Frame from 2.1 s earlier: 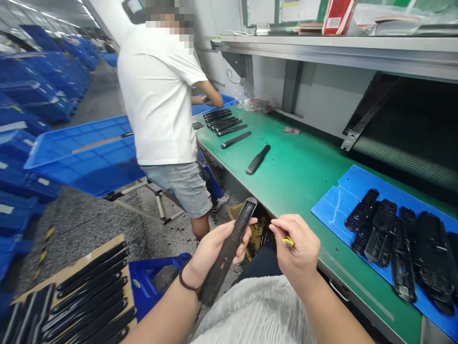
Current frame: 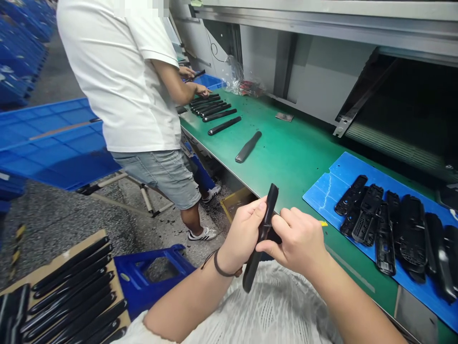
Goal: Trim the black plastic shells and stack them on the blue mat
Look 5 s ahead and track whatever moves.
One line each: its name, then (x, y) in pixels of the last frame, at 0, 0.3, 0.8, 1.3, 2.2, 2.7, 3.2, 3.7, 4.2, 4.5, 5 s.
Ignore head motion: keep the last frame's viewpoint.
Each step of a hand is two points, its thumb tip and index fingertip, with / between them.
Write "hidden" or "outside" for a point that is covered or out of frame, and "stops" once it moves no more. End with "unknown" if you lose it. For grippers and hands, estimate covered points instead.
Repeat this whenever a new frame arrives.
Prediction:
narrow black plastic shell: (260, 238) (260, 230) (258, 224) (248, 210) (225, 202) (249, 217) (262, 249) (264, 244) (264, 252) (261, 255) (265, 255)
yellow trimming knife: (301, 226) (296, 230) (292, 234) (282, 246) (282, 248) (281, 250) (297, 252) (306, 246) (303, 234) (313, 229) (320, 223)
left hand: (269, 200)/(279, 201) (265, 193)/(274, 200) (262, 187)/(271, 186) (246, 173)/(255, 175) (213, 178)/(222, 177) (250, 221)/(256, 201) (268, 234)/(262, 246) (262, 223)/(264, 239) (272, 230)/(275, 245) (266, 223)/(270, 245) (270, 227)/(269, 249)
right hand: (256, 244)/(277, 234) (251, 250)/(273, 239) (251, 250)/(272, 246) (236, 272)/(263, 259) (260, 239)/(251, 211) (261, 253)/(264, 257) (254, 277)/(276, 259) (260, 261)/(278, 251) (293, 227)/(288, 233) (281, 235)/(293, 227) (278, 232)/(299, 234)

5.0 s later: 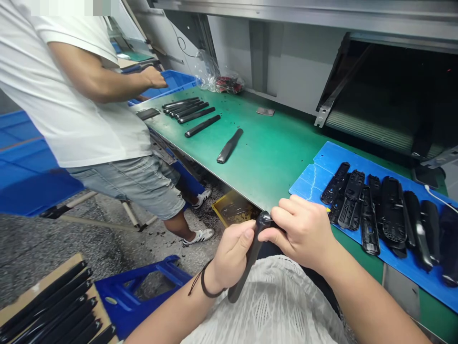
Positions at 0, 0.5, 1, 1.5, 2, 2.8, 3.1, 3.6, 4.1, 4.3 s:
narrow black plastic shell: (250, 256) (252, 258) (251, 246) (251, 238) (245, 231) (226, 212) (207, 206) (189, 207) (225, 221) (234, 242)
yellow trimming knife: (302, 215) (300, 220) (290, 232) (285, 239) (280, 244) (271, 249) (266, 244) (262, 246) (257, 249) (274, 252)
left hand: (252, 226)/(254, 248) (254, 220)/(260, 242) (252, 206)/(258, 229) (247, 198)/(257, 218) (240, 192)/(252, 209) (211, 175)/(226, 188) (179, 177)/(197, 186) (156, 189)/(172, 195) (234, 223)/(234, 219) (235, 225)/(229, 238)
right hand: (258, 231)/(282, 229) (258, 229)/(278, 229) (249, 251)/(269, 243) (246, 254)/(266, 249) (241, 258)/(261, 254) (227, 267)/(250, 261) (235, 250)/(245, 255) (241, 237)/(234, 207) (243, 249)/(244, 250) (262, 249)/(253, 246)

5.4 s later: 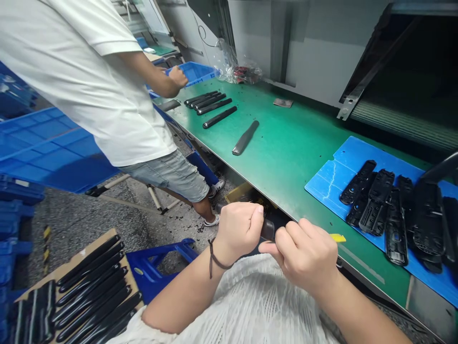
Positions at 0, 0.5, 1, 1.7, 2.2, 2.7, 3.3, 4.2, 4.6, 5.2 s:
narrow black plastic shell: (262, 227) (265, 227) (262, 225) (268, 242) (256, 253) (260, 213) (262, 136) (249, 139) stops
wide black plastic shell: (439, 172) (439, 172) (439, 172) (439, 172) (439, 172) (439, 172) (407, 188) (328, 229) (225, 203) (181, 185)
yellow trimming knife: (313, 239) (307, 226) (311, 229) (318, 220) (323, 224) (394, 223) (365, 221) (320, 218) (344, 234) (266, 246)
left hand: (261, 207)/(251, 228) (263, 204)/(251, 226) (266, 203)/(254, 228) (281, 225)/(267, 247) (279, 212)/(270, 241) (283, 191)/(277, 189) (284, 125)/(281, 120) (300, 207)/(315, 208) (245, 193)/(254, 198) (217, 181)/(226, 181)
right hand: (259, 251)/(285, 250) (264, 244)/(283, 233) (266, 235)/(286, 234) (277, 238)/(297, 232) (279, 226)/(299, 235) (358, 208)/(361, 197) unknown

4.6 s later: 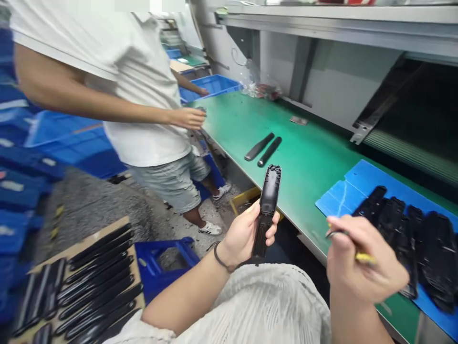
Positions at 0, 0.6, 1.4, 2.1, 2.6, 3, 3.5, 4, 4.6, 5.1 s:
wide black plastic shell: (266, 213) (245, 195) (250, 197) (256, 231) (274, 249) (276, 245) (275, 233) (277, 224) (266, 213) (246, 208)
yellow trimming knife: (358, 253) (280, 256) (286, 225) (301, 244) (336, 217) (321, 230) (313, 241) (309, 248) (307, 258) (300, 257)
left hand: (263, 203)/(270, 209) (242, 190)/(249, 191) (249, 206)/(247, 185) (258, 194)/(268, 188) (285, 212)/(300, 208) (286, 204)/(297, 201) (285, 192)/(293, 191) (282, 182)/(290, 187) (261, 179)/(272, 179) (234, 185)/(244, 184)
right hand: (324, 226)/(323, 217) (266, 252)/(258, 258) (273, 215)/(268, 222) (295, 239)/(284, 241) (283, 231)/(307, 223) (275, 244)/(297, 237) (267, 259)/(288, 248) (263, 272)/(286, 257) (263, 264)/(282, 262) (282, 235)/(269, 218)

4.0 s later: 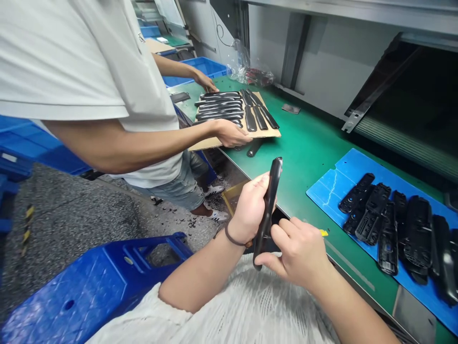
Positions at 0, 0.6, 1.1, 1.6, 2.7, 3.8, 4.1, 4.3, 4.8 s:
wide black plastic shell: (268, 213) (257, 203) (235, 199) (255, 208) (274, 242) (279, 266) (278, 265) (276, 259) (274, 239)
yellow trimming knife: (301, 235) (299, 246) (292, 244) (284, 243) (318, 247) (330, 231) (333, 230) (325, 234) (307, 245)
left hand: (272, 169)/(281, 175) (250, 168)/(262, 168) (223, 175)/(233, 174) (238, 181)/(233, 175) (273, 219)/(270, 237) (285, 228)/(280, 250) (285, 221)/(283, 245) (284, 214)/(283, 237) (277, 193)/(280, 214)
right hand: (253, 262)/(278, 246) (254, 253)/(273, 250) (274, 225)/(261, 208) (263, 239)/(265, 243) (267, 262)/(288, 258) (288, 244)/(304, 238) (287, 239)/(304, 241) (280, 245)/(296, 241) (267, 262)/(285, 254)

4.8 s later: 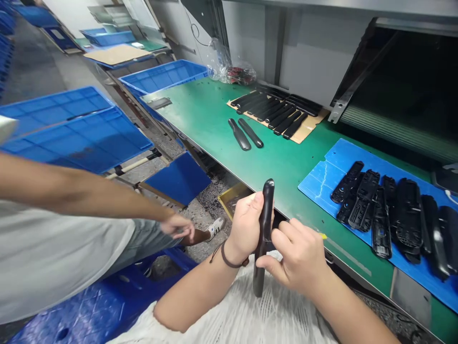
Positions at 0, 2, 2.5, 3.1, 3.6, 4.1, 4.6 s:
wide black plastic shell: (264, 238) hidden hidden hidden (275, 130) stops
yellow trimming knife: (299, 240) hidden hidden outside outside outside outside
smartphone with white cable: (445, 180) (445, 180) (450, 181) outside outside outside (445, 193)
right hand: (258, 262)/(279, 251) outside (441, 184)/(453, 184) outside outside outside (452, 231)/outside

